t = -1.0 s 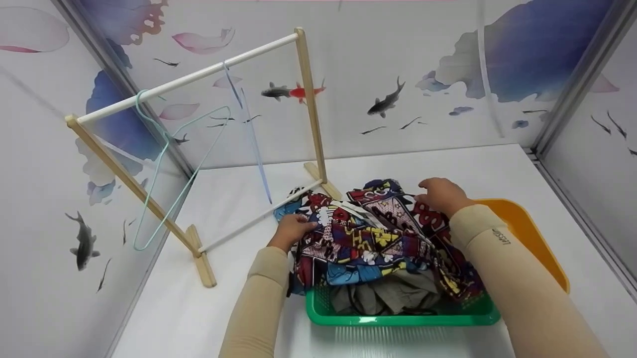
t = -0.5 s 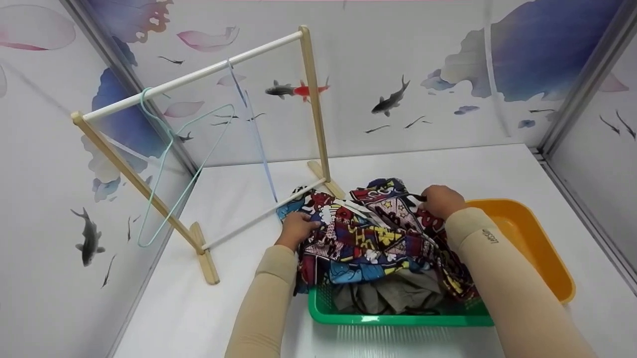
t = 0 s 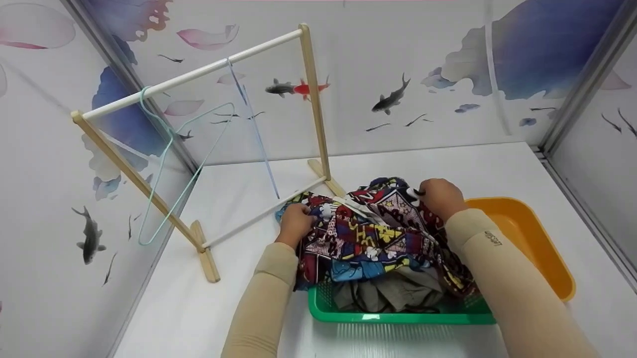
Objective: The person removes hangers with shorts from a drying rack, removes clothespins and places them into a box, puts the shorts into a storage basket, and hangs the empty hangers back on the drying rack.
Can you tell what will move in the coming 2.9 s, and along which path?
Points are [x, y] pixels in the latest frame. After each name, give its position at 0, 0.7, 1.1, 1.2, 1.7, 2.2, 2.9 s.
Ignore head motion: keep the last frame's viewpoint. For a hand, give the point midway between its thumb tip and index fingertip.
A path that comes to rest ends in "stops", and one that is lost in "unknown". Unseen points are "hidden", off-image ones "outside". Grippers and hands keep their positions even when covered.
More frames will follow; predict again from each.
colorful comic-print shorts: [378, 232] [383, 228] [386, 228] [388, 229] [395, 237] [395, 244] [395, 247]
left hand: [319, 218] [338, 198] [362, 190] [370, 191] [409, 230] [415, 273] [380, 289]
right hand: [424, 199] [428, 191] [433, 198] [433, 203] [442, 238] [445, 277] [446, 297]

